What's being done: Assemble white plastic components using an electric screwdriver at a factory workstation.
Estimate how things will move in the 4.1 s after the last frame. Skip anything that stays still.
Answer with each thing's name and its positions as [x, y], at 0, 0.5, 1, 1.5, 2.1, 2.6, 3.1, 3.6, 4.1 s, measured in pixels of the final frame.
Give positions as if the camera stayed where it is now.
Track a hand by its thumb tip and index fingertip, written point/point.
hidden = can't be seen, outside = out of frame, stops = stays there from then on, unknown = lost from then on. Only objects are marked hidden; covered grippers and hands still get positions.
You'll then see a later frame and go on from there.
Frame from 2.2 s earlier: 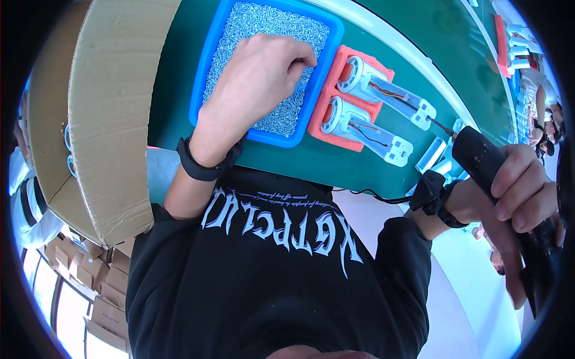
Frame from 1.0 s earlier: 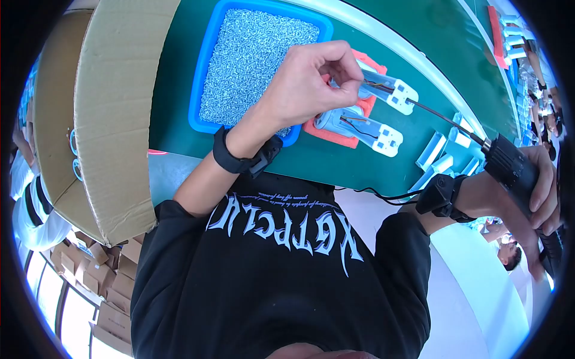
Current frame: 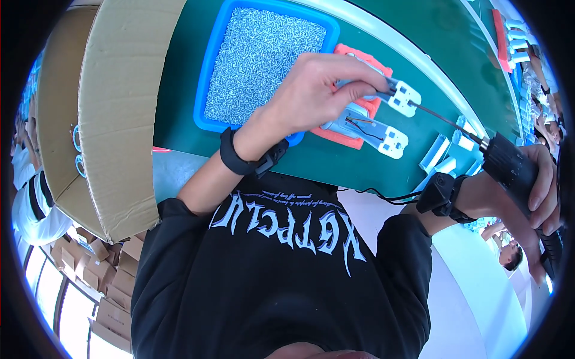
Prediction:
black electric screwdriver: [523, 182] [507, 175] [508, 166] [508, 161] [526, 172] [528, 175] [521, 168] [521, 175] [512, 192]
left hand: [369, 92]/[379, 84] [291, 98]/[291, 96] [293, 96]/[290, 94] [362, 72]/[361, 64] [367, 71]/[375, 67] [368, 72]/[383, 71] [364, 68]/[375, 69] [368, 67]/[374, 68] [356, 77]/[368, 57]

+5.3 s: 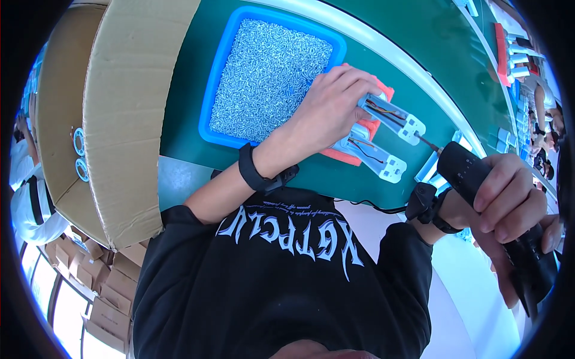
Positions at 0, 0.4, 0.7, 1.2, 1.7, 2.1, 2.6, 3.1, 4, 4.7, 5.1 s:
black electric screwdriver: [496, 206] [492, 199] [525, 220] [381, 114] [388, 122] [384, 125] [387, 118] [401, 104] hidden [409, 133] [409, 133]
pale blue fan assembly with handle: [381, 111] [381, 113] [379, 106] [373, 75] outside outside hidden hidden hidden hidden hidden
pale blue fan assembly with handle: [365, 153] [365, 153] [365, 153] [355, 97] outside outside outside outside hidden hidden hidden
left hand: [361, 114]/[377, 95] [359, 114]/[376, 95] [347, 118]/[362, 86] [356, 114]/[359, 78] outside outside [391, 13]/outside [309, 184]/[341, 154] [97, 128]/[94, 105] unknown
right hand: [488, 311]/[535, 254] [491, 307]/[535, 247] [546, 260]/[556, 226] [369, 113]/[378, 101] [378, 124]/[383, 109] [374, 129]/[379, 110] [378, 115]/[392, 105] [374, 116]/[394, 96] [115, 149]/[98, 134] unknown

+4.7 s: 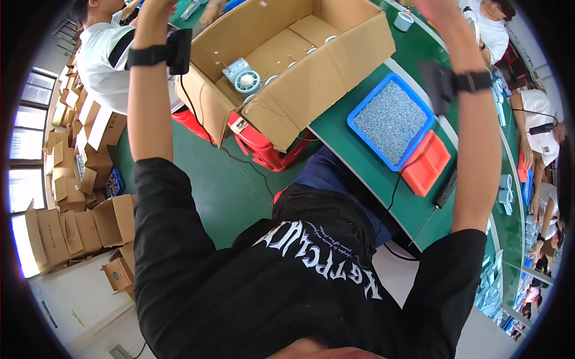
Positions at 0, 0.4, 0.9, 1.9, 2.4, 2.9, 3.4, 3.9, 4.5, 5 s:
round fan housing with wires: hidden [488, 119] [433, 142] [433, 151] [433, 151] [433, 151] hidden hidden hidden [434, 156]
round fan housing with wires: hidden [414, 158] [424, 165] [427, 179] [421, 172] [426, 167] stops
pale blue plastic handle shell: hidden hidden hidden hidden [463, 223] [458, 217] [482, 160] [471, 157] [472, 159] [464, 154]
left hand: outside [406, 138]/[417, 134] [427, 163]/[430, 152] [418, 187]/[430, 169] [407, 179]/[424, 164] [426, 154]/[436, 145] [442, 158]/[445, 158] [438, 158]/[441, 157] [441, 158]/[442, 156] [430, 158]/[438, 149]
right hand: outside [495, 122]/[488, 98] [427, 152]/[433, 130] [239, 92]/[254, 43] [440, 203]/[447, 199] [454, 218]/[466, 214] [494, 166]/[486, 148] [469, 164]/[474, 149] [459, 171]/[473, 155] [448, 164]/[459, 152]

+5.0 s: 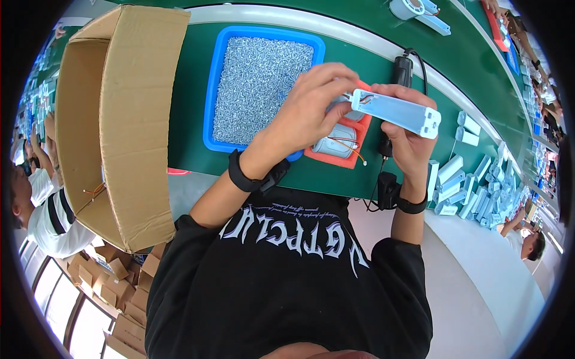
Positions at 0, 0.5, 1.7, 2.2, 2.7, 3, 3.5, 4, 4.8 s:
round fan housing with wires: [352, 108] [338, 102] [343, 97] stops
pale blue plastic handle shell: [395, 111] [364, 96] [371, 100] stops
pale blue plastic handle shell: [432, 178] [432, 178] [430, 171] [425, 172] [445, 186] [382, 206] [382, 189] [378, 191] [349, 144]
left hand: [348, 111]/[355, 92] [342, 117]/[348, 86] [309, 130]/[322, 109] [342, 156]/[357, 149] [338, 151]/[354, 145] [341, 153]/[350, 146] [343, 150]/[350, 145] [344, 146]/[349, 138] [330, 155]/[333, 125]
right hand: [373, 127]/[392, 92] [354, 111]/[362, 90] [422, 176]/[440, 163] [418, 181]/[435, 168] [450, 184]/[447, 168] [355, 202]/[392, 173] [349, 190]/[387, 156] [351, 199]/[389, 163] [342, 148]/[348, 129]

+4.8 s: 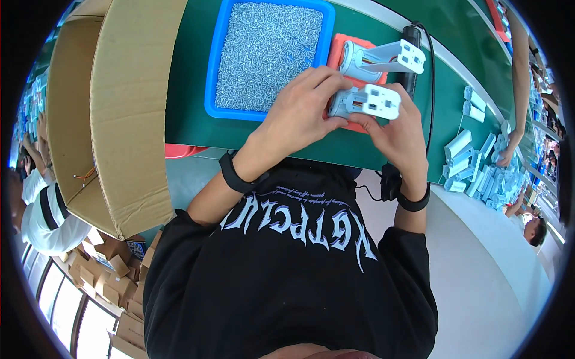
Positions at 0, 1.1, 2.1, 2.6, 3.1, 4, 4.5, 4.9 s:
black electric screwdriver: [407, 76] [417, 77] [527, 224] [521, 195] [516, 194] [497, 195] [514, 204] [516, 209]
pale blue plastic handle shell: [371, 101] [380, 115] stops
left hand: [343, 122]/[348, 89] [297, 103]/[298, 95] [321, 96]/[331, 90] [359, 116]/[365, 109] [347, 109]/[354, 103] [349, 104]/[353, 99] [348, 107]/[358, 100] [352, 114]/[360, 111]
right hand: [357, 114]/[363, 93] [402, 77]/[415, 64] unknown

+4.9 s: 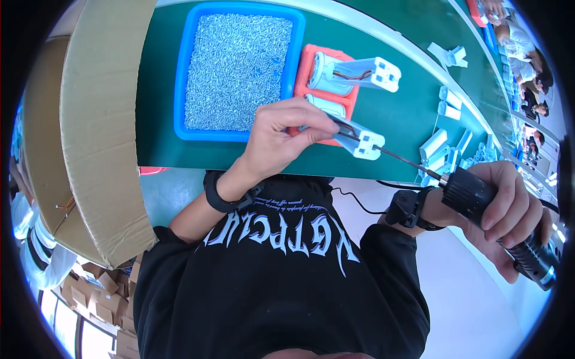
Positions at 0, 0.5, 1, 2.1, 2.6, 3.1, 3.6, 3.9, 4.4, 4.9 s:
black electric screwdriver: [494, 220] [496, 219] [474, 222] [499, 210] [489, 207] [475, 218] [465, 221] [511, 249] [537, 204] [525, 169]
left hand: [325, 130]/[333, 126] [330, 137]/[340, 129] [261, 102]/[264, 98] [322, 117]/[330, 109] [314, 119]/[331, 115] [269, 108]/[273, 104] [315, 118]/[321, 112] [313, 119]/[322, 116] [340, 76]/[350, 71] [350, 81]/[363, 74]
right hand: [509, 283]/[539, 242] [508, 283]/[541, 237] [474, 311]/[522, 266] [503, 284]/[535, 236] [501, 290]/[530, 242] [487, 307]/[525, 266] [478, 298]/[508, 272] [519, 302]/[529, 292] unknown

